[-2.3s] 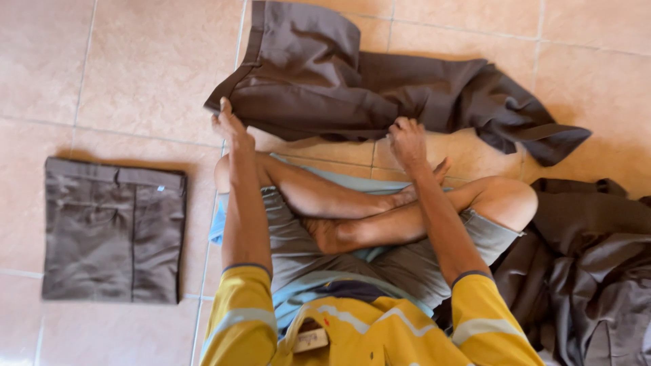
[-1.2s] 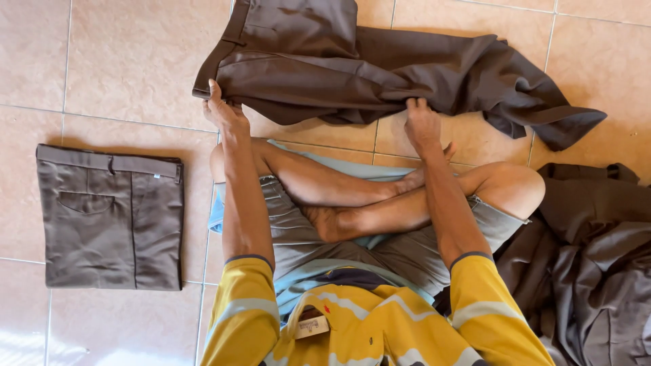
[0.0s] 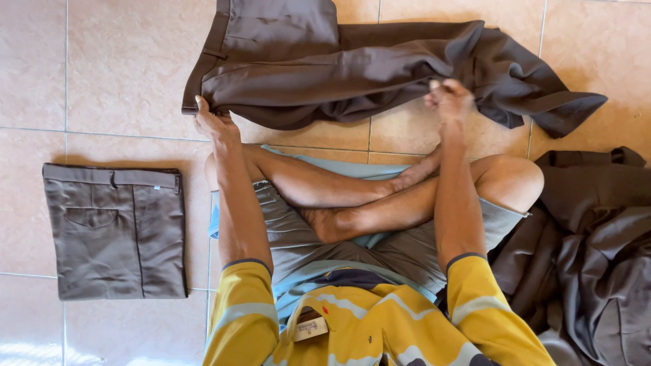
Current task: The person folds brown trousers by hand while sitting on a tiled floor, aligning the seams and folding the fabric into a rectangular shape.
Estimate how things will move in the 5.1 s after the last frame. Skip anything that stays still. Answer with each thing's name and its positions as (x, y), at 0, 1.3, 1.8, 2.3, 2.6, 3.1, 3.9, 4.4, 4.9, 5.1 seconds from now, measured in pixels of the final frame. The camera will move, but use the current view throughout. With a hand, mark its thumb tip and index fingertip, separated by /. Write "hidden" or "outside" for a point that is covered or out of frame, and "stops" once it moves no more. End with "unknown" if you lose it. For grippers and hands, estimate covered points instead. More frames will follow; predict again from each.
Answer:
brown trousers: (371, 69) (365, 74) (365, 76) (366, 76) (364, 77) (365, 77) (369, 72) (336, 55) (305, 45) (308, 31)
left hand: (197, 94)/(199, 100) (198, 95)/(198, 102) (198, 94)/(199, 100) (196, 95)/(198, 100) (196, 95)/(197, 100) (196, 96)/(198, 101) (375, 99)/(371, 72) (275, 58)/(285, 20) (208, 50)/(217, 36) (200, 39)/(193, 15)
right hand: (437, 82)/(444, 82) (423, 89)/(424, 96) (415, 108)/(416, 103) (413, 111)/(413, 107) (404, 129)/(404, 121) (403, 122)/(401, 119) (391, 89)/(388, 87) (409, 95)/(415, 72) (454, 69)/(450, 60) (496, 45)/(494, 21)

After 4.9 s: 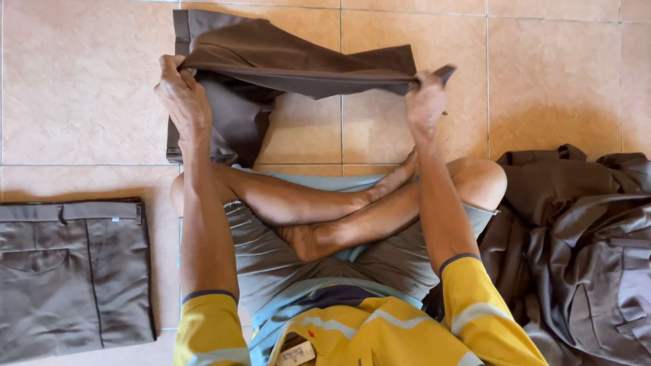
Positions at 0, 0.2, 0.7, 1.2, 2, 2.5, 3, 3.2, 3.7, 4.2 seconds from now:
brown trousers: (275, 69) (278, 55) (294, 84) (289, 81) (285, 88) (285, 89) (282, 87) (288, 87) stops
left hand: (175, 76)/(185, 62) (167, 65)/(159, 42) (213, 132)/(207, 124) (268, 136)/(267, 114) (273, 134)/(272, 134) (280, 157)/(280, 149) (277, 137)/(273, 127) (268, 130)/(261, 120) (279, 140)/(280, 138) (280, 134)/(279, 137)
right hand: (416, 88)/(411, 79) (451, 66)/(448, 45) (401, 127)/(393, 122) (410, 113)/(422, 110) (414, 109)/(415, 116) (411, 113)/(422, 113) (412, 110)/(418, 113) (419, 109)/(423, 116) (423, 106)/(418, 113) (413, 113)/(417, 114)

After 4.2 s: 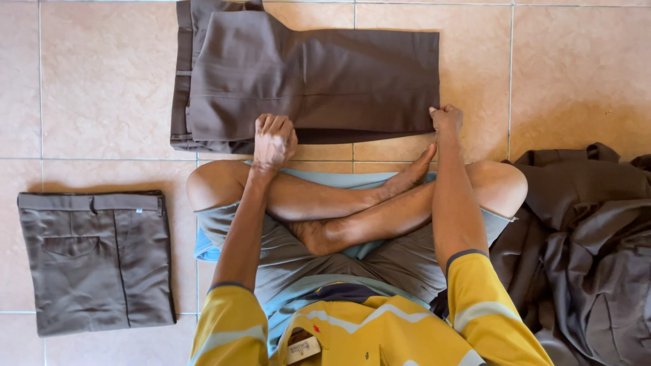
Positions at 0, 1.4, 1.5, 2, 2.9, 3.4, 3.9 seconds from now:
brown trousers: (301, 81) (300, 91) (299, 92) (294, 91) (292, 49) (301, 94) (305, 90)
left hand: (292, 133)/(290, 135) (312, 152)/(305, 143) (311, 140)/(300, 126) (291, 129)/(279, 117) (214, 37)/(218, 37) (294, 136)/(287, 148) (305, 116)/(289, 87)
right hand: (431, 108)/(435, 109) (429, 108)/(440, 109) (432, 110)/(443, 108) (421, 98)/(427, 100) outside (443, 100)/(454, 104) (442, 105)/(447, 107)

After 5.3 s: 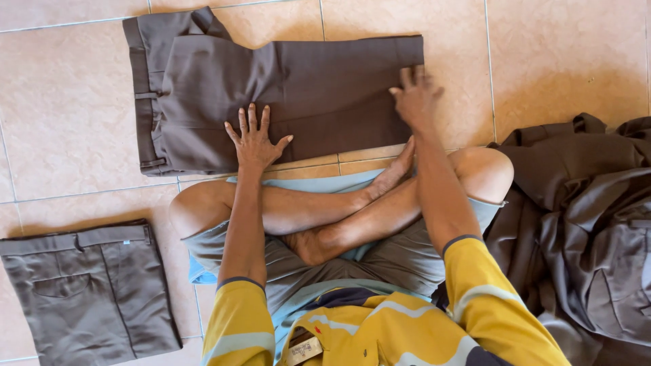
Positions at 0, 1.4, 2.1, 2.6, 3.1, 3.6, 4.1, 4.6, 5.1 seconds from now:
brown trousers: (275, 100) (252, 98) (289, 91) (287, 92) (282, 95) (250, 99) (302, 87) stops
left hand: (291, 138)/(265, 107) (281, 135)/(277, 127) (208, 141)/(200, 139) (242, 138)/(230, 127) (230, 122)/(240, 122) (262, 131)/(252, 122) (249, 127)/(248, 124) (261, 136)/(252, 120) (197, 110)/(187, 109)
right hand: (395, 91)/(409, 69) (371, 90)/(380, 89) (388, 95)/(405, 83) (396, 99)/(404, 85) (417, 68)/(411, 66) (374, 79)/(381, 74) (448, 72)/(466, 71) (430, 82)/(455, 79) (429, 83)/(453, 85)

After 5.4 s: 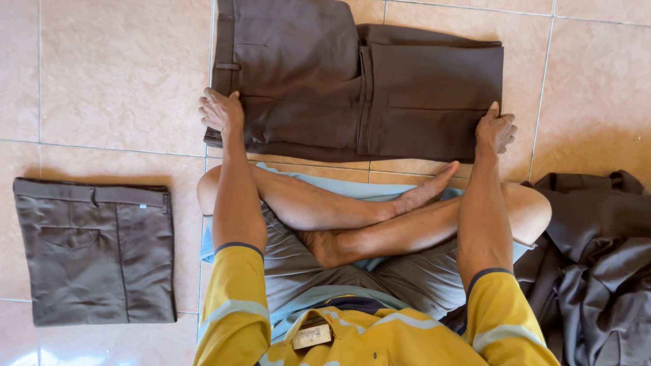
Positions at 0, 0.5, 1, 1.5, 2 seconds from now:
brown trousers: (351, 87) (341, 95) (320, 89) (322, 90) (321, 103)
left hand: (235, 96)/(211, 93) (233, 104)/(217, 79) (287, 119)/(271, 83) (310, 145)/(309, 142) (305, 147)/(299, 128)
right hand: (492, 106)/(501, 120) (477, 114)/(506, 118) (461, 109)/(466, 122) (456, 113)/(485, 104) (403, 123)/(422, 107)

